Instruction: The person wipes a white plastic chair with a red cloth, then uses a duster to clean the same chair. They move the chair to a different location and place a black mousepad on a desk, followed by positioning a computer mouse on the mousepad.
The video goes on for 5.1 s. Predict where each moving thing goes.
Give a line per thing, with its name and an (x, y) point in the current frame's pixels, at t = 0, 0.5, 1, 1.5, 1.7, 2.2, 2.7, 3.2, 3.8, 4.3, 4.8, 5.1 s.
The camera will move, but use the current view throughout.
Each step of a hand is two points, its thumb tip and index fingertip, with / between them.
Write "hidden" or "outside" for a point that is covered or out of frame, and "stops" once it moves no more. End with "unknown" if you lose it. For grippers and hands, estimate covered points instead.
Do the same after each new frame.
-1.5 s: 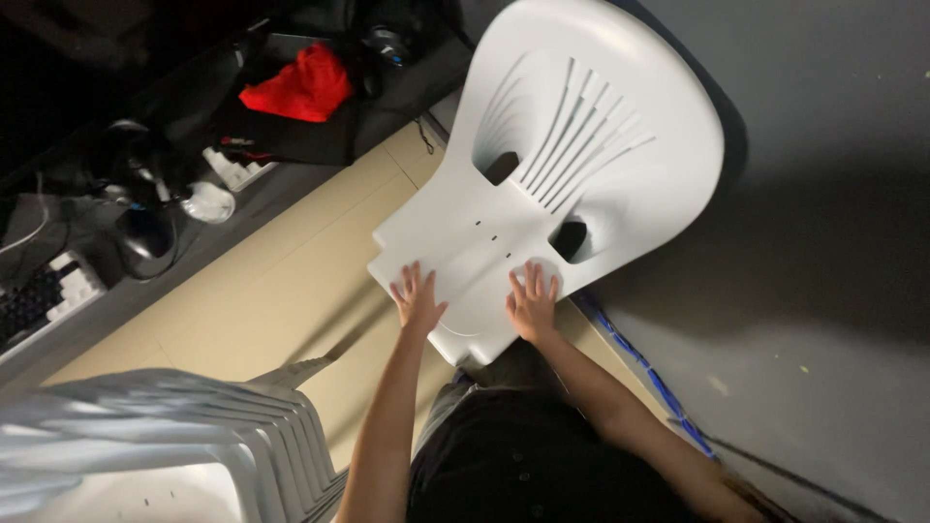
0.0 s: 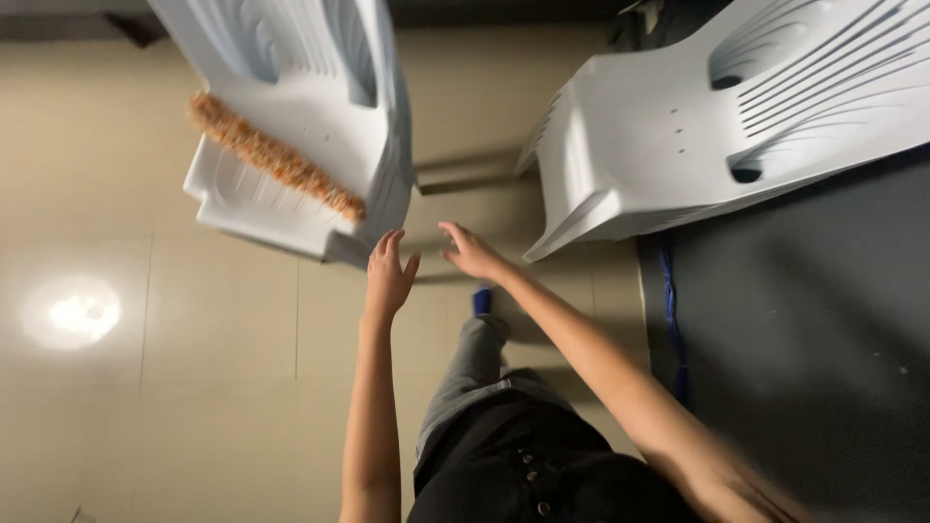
stack of white plastic chairs: (308, 123) (308, 123) (333, 114) (339, 125) (356, 148) (372, 175) (383, 176) (385, 168) (389, 168) (396, 179) (393, 173) (368, 157)
orange fluffy duster: (276, 157) (276, 157) (279, 149) (275, 167) (294, 198) (302, 229) (303, 231) (296, 221) (265, 204) (260, 180) (292, 179) (265, 152)
left hand: (417, 254)/(399, 230) (327, 243)/(300, 221) (335, 236)/(308, 198) (333, 258)/(311, 216) (340, 294)/(322, 248) (343, 305)/(328, 274) (339, 303)/(327, 280) (287, 267)/(290, 254) (222, 212)/(233, 192) (257, 173)/(275, 152) (278, 178)/(301, 159) (210, 90)/(251, 89)
right hand: (441, 254)/(439, 223) (374, 202)/(394, 196) (377, 190)/(378, 198) (377, 205)/(376, 210) (391, 244)/(387, 243) (395, 274)/(390, 274) (404, 283)/(396, 280) (403, 274)/(396, 273) (342, 256)/(366, 245) (339, 245)/(360, 240) (344, 248)/(372, 237) (331, 227)/(366, 221)

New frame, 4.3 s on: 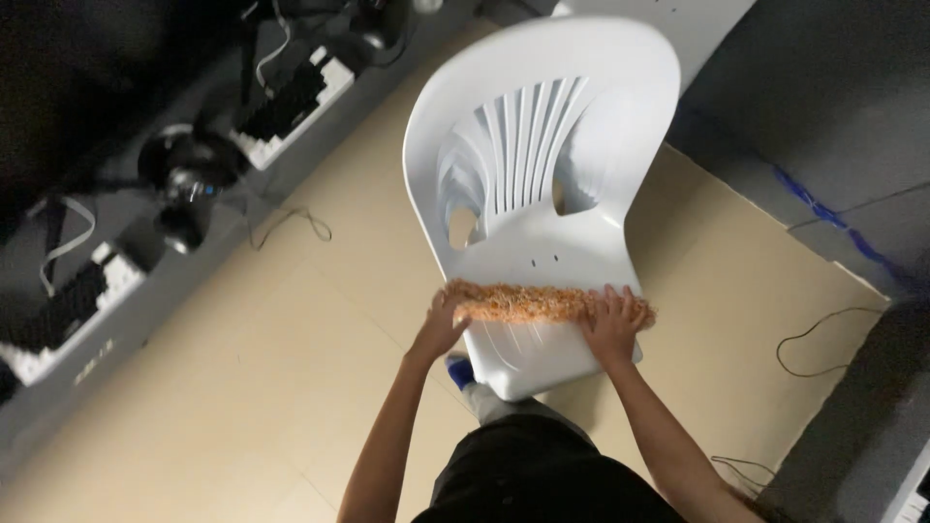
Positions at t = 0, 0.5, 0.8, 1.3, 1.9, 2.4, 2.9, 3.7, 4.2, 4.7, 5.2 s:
stack of white plastic chairs: (535, 232) (520, 216) (522, 198) (502, 173) (531, 167) (596, 166) (643, 151) (751, 110) (775, 94) (815, 86) (897, 83)
orange fluffy duster: (541, 305) (538, 289) (535, 281) (533, 275) (555, 282) (613, 276) (651, 269) (704, 241) (715, 233) (764, 222) (825, 218)
left hand: (470, 320)/(464, 292) (476, 312)/(475, 281) (451, 276)/(465, 248) (458, 105)/(465, 61) (478, 96)/(486, 87) (562, 91)/(567, 85) (627, 77)/(634, 73) (715, 6)/(729, 6) outside outside/(813, 2) outside
right hand: (581, 310)/(595, 289) (577, 311)/(592, 281) (575, 299)/(602, 267) (483, 280)/(513, 268) (494, 297)/(518, 285) (543, 292)/(569, 277) (584, 287)/(610, 274) (622, 243)/(651, 238) (631, 232)/(662, 230) (678, 232)/(706, 227) (725, 228)/(758, 222)

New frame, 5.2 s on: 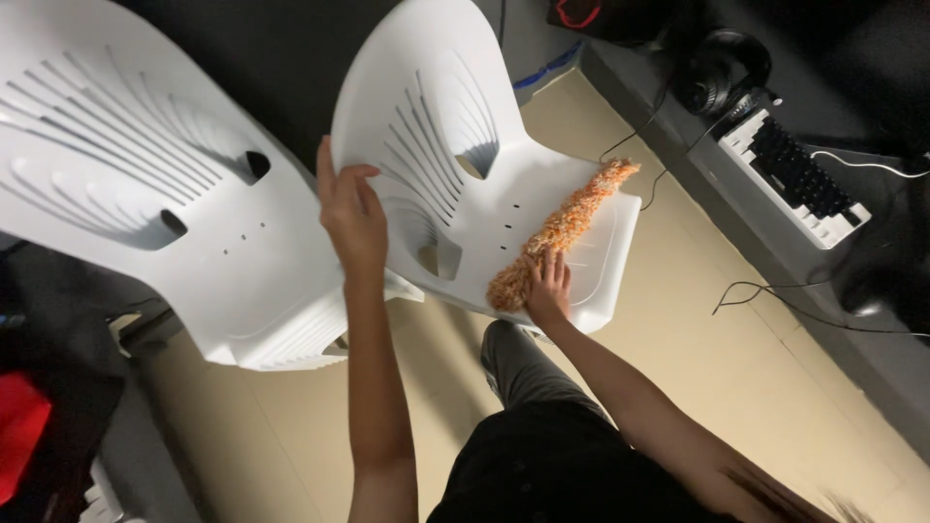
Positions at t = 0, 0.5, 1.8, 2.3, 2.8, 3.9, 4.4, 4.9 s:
stack of white plastic chairs: (477, 206) (473, 197) (462, 209) (455, 210) (445, 183) (401, 123) (397, 119) (390, 111)
orange fluffy duster: (561, 232) (549, 227) (541, 241) (539, 241) (515, 223) (449, 163) (442, 159) (436, 158)
left hand: (359, 181)/(371, 174) (342, 150)/(351, 142) (440, 275)/(397, 291) (470, 290)/(436, 299) (448, 259)/(410, 268) (402, 211)/(369, 205) (423, 200)/(394, 184) (468, 219)/(430, 182)
right hand: (523, 279)/(528, 251) (508, 270)/(515, 242) (548, 184)/(543, 152) (553, 193)/(550, 149) (539, 183)/(541, 137) (489, 172)/(477, 131) (481, 169)/(468, 142) (506, 198)/(463, 170)

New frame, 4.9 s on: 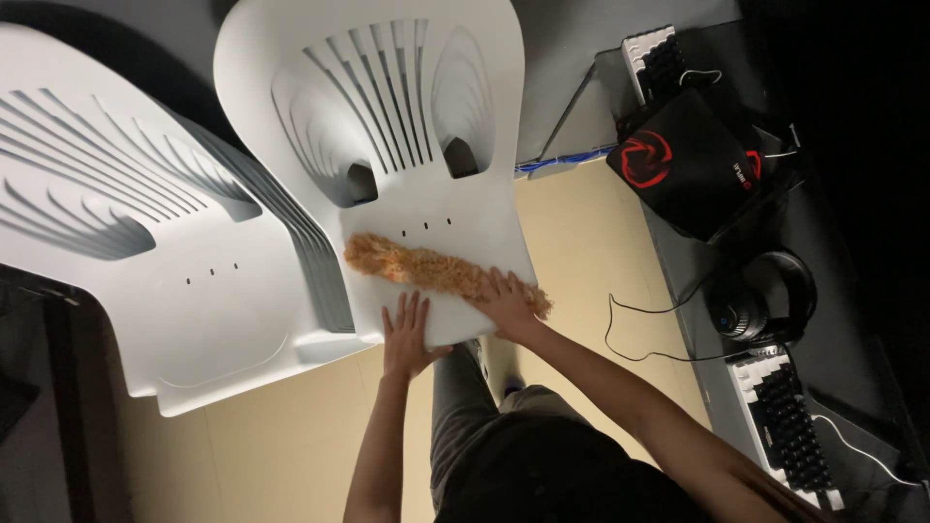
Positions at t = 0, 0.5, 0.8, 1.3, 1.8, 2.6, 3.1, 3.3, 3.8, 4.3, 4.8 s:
stack of black and red mousepads: (687, 164) (687, 164) (687, 164) (687, 164) (687, 164) (687, 164) (684, 180) (681, 182) (700, 189) (692, 256) (669, 333)
left hand: (449, 351)/(425, 299) (446, 343)/(422, 289) (446, 345)/(423, 292) (487, 341)/(468, 317) (548, 418)/(543, 397) (629, 231)/(632, 219) (638, 162)/(633, 134) (655, 154)/(647, 132) (657, 158)/(655, 156) (659, 220)/(660, 214) (641, 304)/(648, 333)
right hand: (498, 336)/(465, 294) (498, 329)/(461, 284) (480, 319)/(461, 290) (507, 356)/(498, 325) (595, 423)/(604, 386) (722, 265)/(737, 258) (713, 227)/(738, 226) (712, 220)/(750, 221) (759, 209)/(748, 205) (737, 298)/(745, 282) (710, 381)/(681, 359)

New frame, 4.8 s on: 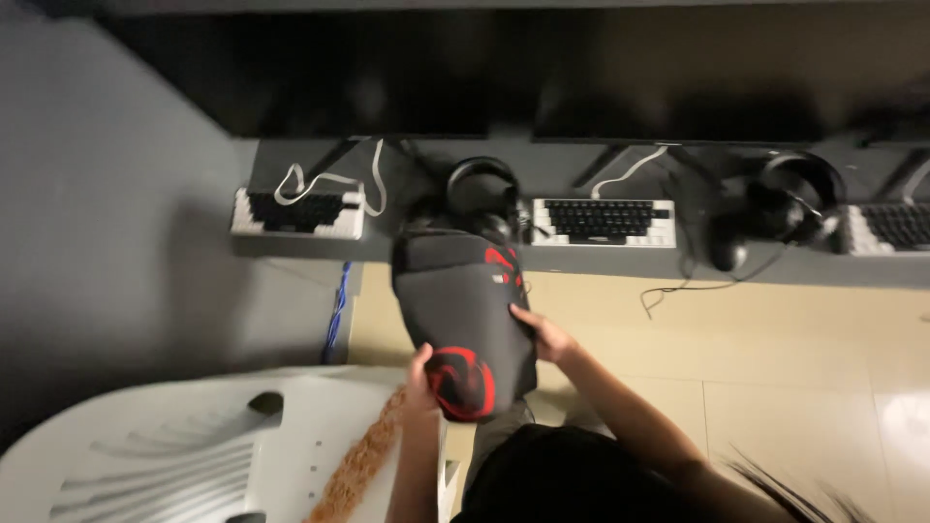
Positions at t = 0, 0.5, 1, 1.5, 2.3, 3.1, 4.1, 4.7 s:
stack of black and red mousepads: (464, 323) (627, 321) (880, 449) outside outside outside outside outside
left hand: (426, 345)/(453, 348) (583, 330)/(596, 347) (828, 395)/(816, 387) outside/(921, 470) outside outside outside outside
right hand: (513, 307)/(494, 315) (695, 334)/(666, 323) outside outside outside outside outside outside

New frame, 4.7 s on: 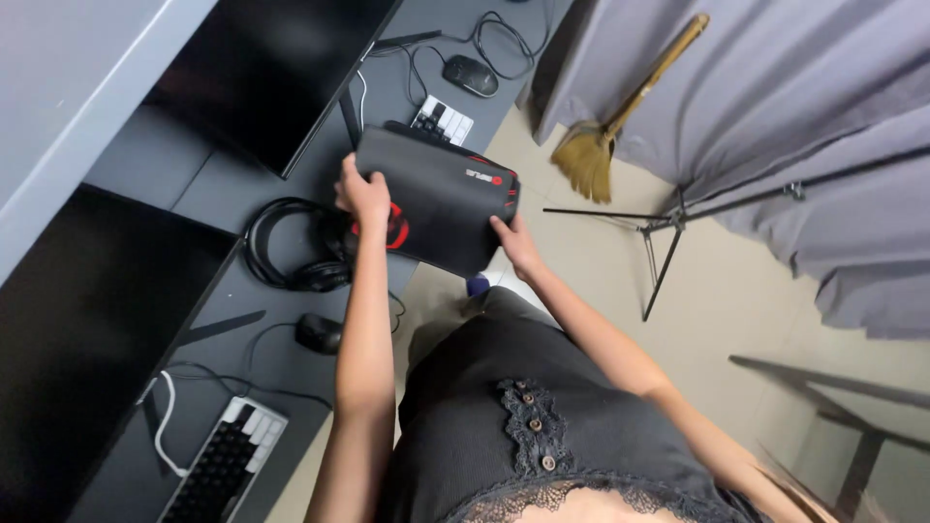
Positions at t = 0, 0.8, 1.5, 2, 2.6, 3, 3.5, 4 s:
stack of black and red mousepads: (436, 199) (412, 170) (408, 151) (412, 130) stops
black mousepad with red logo: hidden (412, 181) (408, 171) (445, 166) (511, 111) (550, 84) (550, 57) (530, 39)
black computer mouse: (469, 76) (469, 76) (469, 76) (469, 76) (469, 76) (469, 76) (469, 76) (462, 30)
left hand: (374, 174)/(353, 154) (353, 158)/(345, 147) (368, 144)/(365, 135) (399, 114)/(381, 89) (472, 105)/(463, 94) (506, 90)/(492, 79) (501, 72)/(494, 55) (487, 34)/(473, 8)
right hand: (494, 216)/(498, 205) (471, 144)/(472, 142) (433, 156)/(429, 110) (454, 134)/(455, 128) (550, 90)/(542, 90) (581, 66)/(574, 61) (595, 40)/(593, 28) (562, 54)/(558, 49)

